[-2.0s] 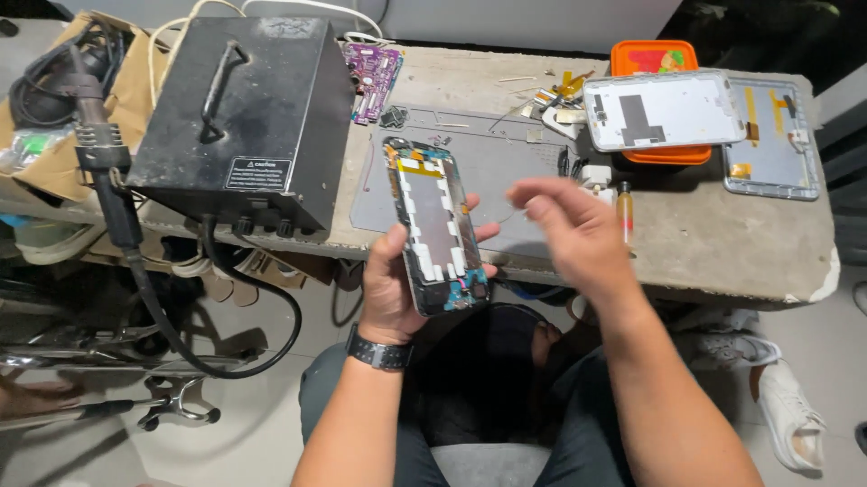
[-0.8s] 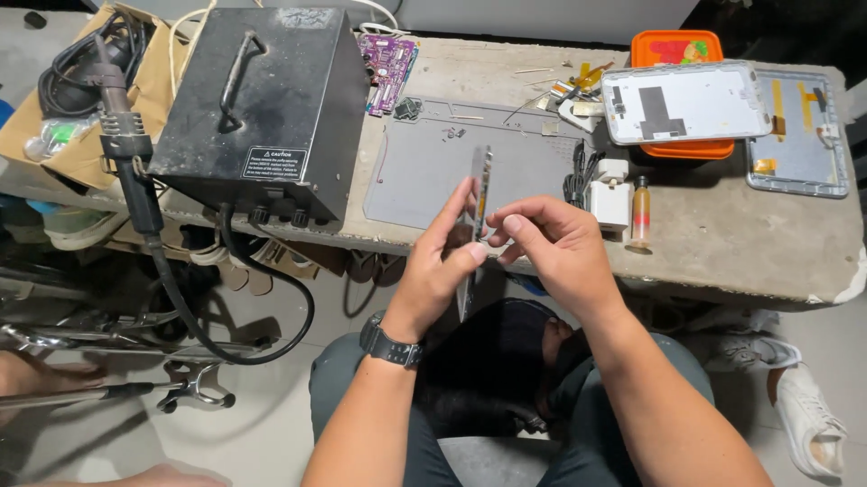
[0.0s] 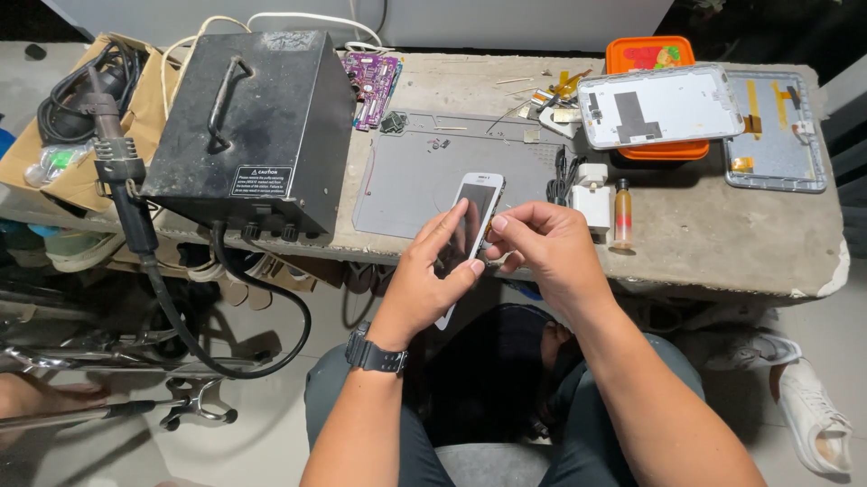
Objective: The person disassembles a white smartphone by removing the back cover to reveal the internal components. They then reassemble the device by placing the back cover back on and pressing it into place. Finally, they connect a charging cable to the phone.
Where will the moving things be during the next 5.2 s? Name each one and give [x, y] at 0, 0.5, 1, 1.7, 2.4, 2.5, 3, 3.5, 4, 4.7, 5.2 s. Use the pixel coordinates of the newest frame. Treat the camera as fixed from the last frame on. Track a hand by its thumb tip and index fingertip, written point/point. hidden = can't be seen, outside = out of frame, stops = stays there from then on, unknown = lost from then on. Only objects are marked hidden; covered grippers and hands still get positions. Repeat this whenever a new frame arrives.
left hand: [477, 267]/[465, 203] [479, 266]/[466, 204] [481, 268]/[467, 204] [479, 266]/[465, 203] [457, 260]/[471, 216] [457, 259]/[471, 216] [458, 250]/[471, 218] [464, 247]/[468, 213] [471, 254]/[463, 208] [478, 264]/[457, 204] [476, 263]/[456, 204]

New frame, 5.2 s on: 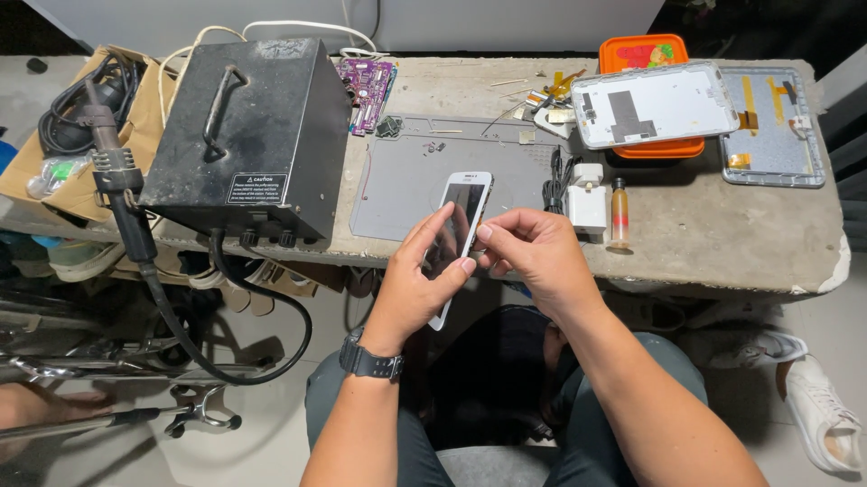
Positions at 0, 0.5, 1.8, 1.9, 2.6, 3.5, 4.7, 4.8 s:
right hand: [480, 231]/[479, 231] [478, 231]/[476, 231] [500, 212]/[501, 210] stops

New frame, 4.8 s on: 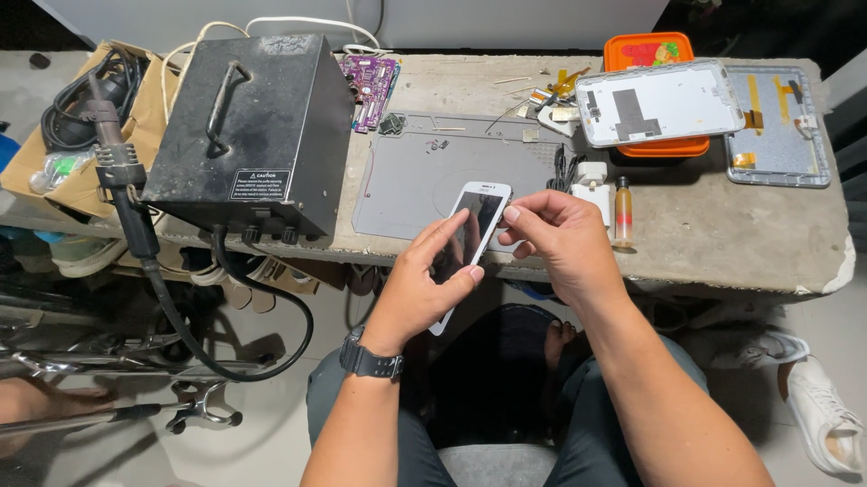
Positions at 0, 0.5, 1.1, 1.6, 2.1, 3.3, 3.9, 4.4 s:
white smartphone body: [463, 249] [463, 249] [432, 228] [393, 221] [405, 224] [400, 215] stops
left hand: [477, 274]/[467, 213] [476, 272]/[464, 211] [405, 235]/[443, 197] [345, 221]/[398, 172] [357, 215]/[422, 179] [352, 223]/[407, 177] [350, 228]/[405, 178] [345, 230]/[403, 178]
right hand: [505, 210]/[506, 209] [506, 209]/[506, 209] [515, 200]/[511, 201] [507, 211]/[499, 210] [501, 212]/[493, 211] [485, 229]/[476, 225] [482, 232]/[474, 227] [478, 234]/[469, 230]

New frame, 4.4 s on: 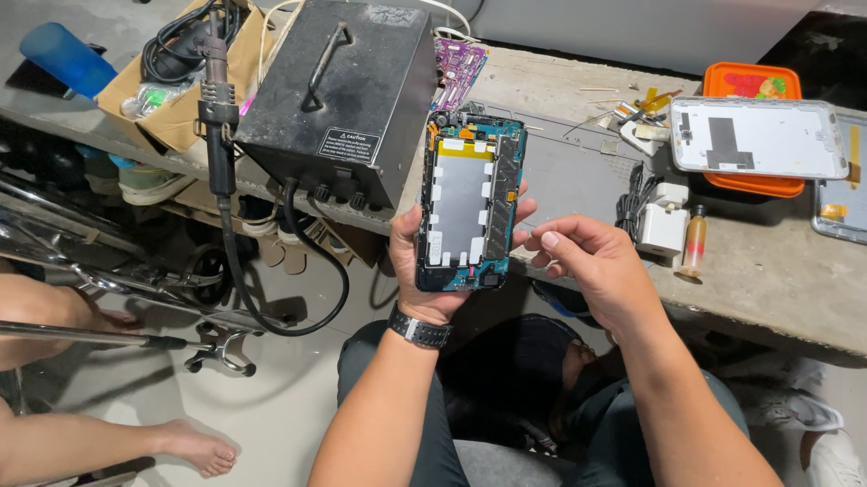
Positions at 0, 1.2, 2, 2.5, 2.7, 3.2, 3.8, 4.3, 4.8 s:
white smartphone body: [470, 203] [472, 205] [482, 208] [480, 205] [490, 206] [512, 199] [499, 204] [519, 201] [577, 212]
left hand: [422, 205]/[484, 166] [435, 199]/[475, 172] [461, 196]/[516, 203] [463, 197]/[503, 199] [470, 204]/[505, 197] [466, 194]/[520, 177] [474, 200]/[494, 198] [506, 241]/[535, 245] [524, 236]/[576, 202]
right hand: [544, 235]/[535, 229] [546, 224]/[530, 226] [522, 276]/[498, 266] [506, 268]/[494, 222] [497, 284]/[498, 217] [510, 283]/[543, 207] [574, 228]/[567, 216] [525, 271]/[549, 207] [549, 284]/[589, 198]

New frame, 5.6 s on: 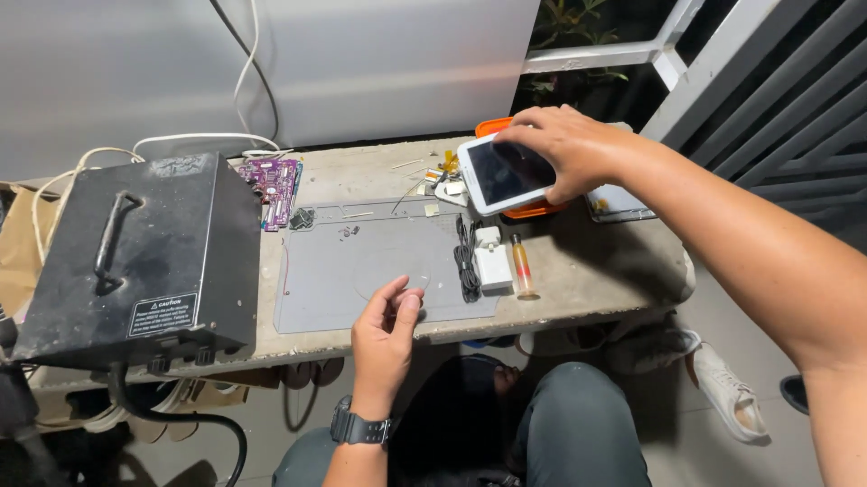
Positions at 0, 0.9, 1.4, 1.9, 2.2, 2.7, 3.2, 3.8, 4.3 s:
white smartphone body: [523, 166] [520, 172] [518, 172] [513, 173] [514, 175] [459, 176] [367, 269] [365, 280] [355, 287]
white phone back cover: [522, 172] [520, 176] [518, 175] [513, 177] [514, 179] [458, 183] [366, 267] [364, 276] [354, 284]
left hand: [413, 301]/[409, 280] [421, 292]/[415, 274] [422, 292]/[416, 275] [422, 290]/[414, 274] [427, 292]/[420, 275] [425, 277]/[421, 262] [348, 281]/[340, 279] [377, 308]/[377, 326] [397, 351]/[386, 321]
right hand: [552, 195]/[499, 141] [553, 198]/[500, 154] [549, 195]/[501, 155] [543, 202]/[495, 154] [542, 210]/[495, 156] [482, 224]/[453, 164] [393, 242]/[392, 234] [395, 312]/[373, 260] [394, 321]/[364, 277]

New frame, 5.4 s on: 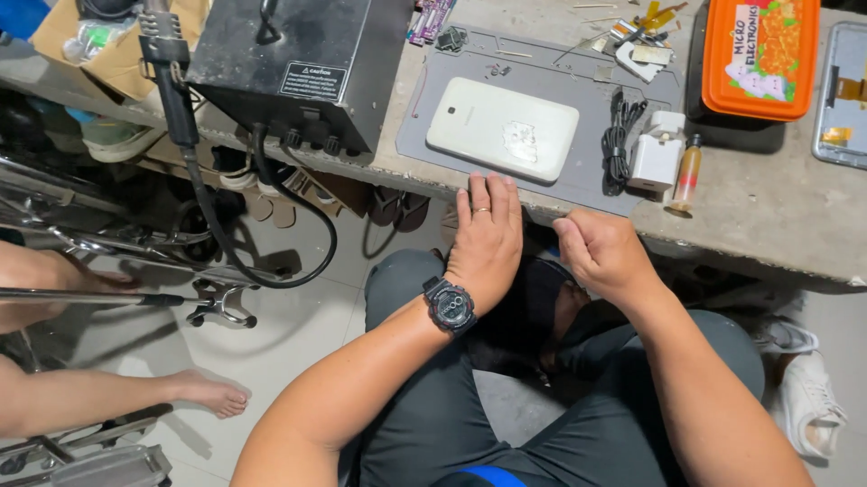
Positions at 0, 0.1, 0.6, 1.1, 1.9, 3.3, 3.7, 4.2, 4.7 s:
left hand: [506, 220]/[507, 180] [508, 219]/[506, 180] [533, 217]/[532, 204] [514, 207]/[523, 197] [440, 171]/[474, 198] [457, 172]/[481, 226] [467, 171]/[481, 222] [514, 191]/[508, 189] [525, 196]/[523, 196]
right hand: [563, 222]/[564, 255] [558, 224]/[566, 255] [550, 223]/[528, 214] [587, 179]/[581, 144] [466, 263]/[447, 201] [495, 266]/[465, 230] [507, 246]/[493, 238] [702, 131]/[696, 117] [590, 160]/[615, 127]

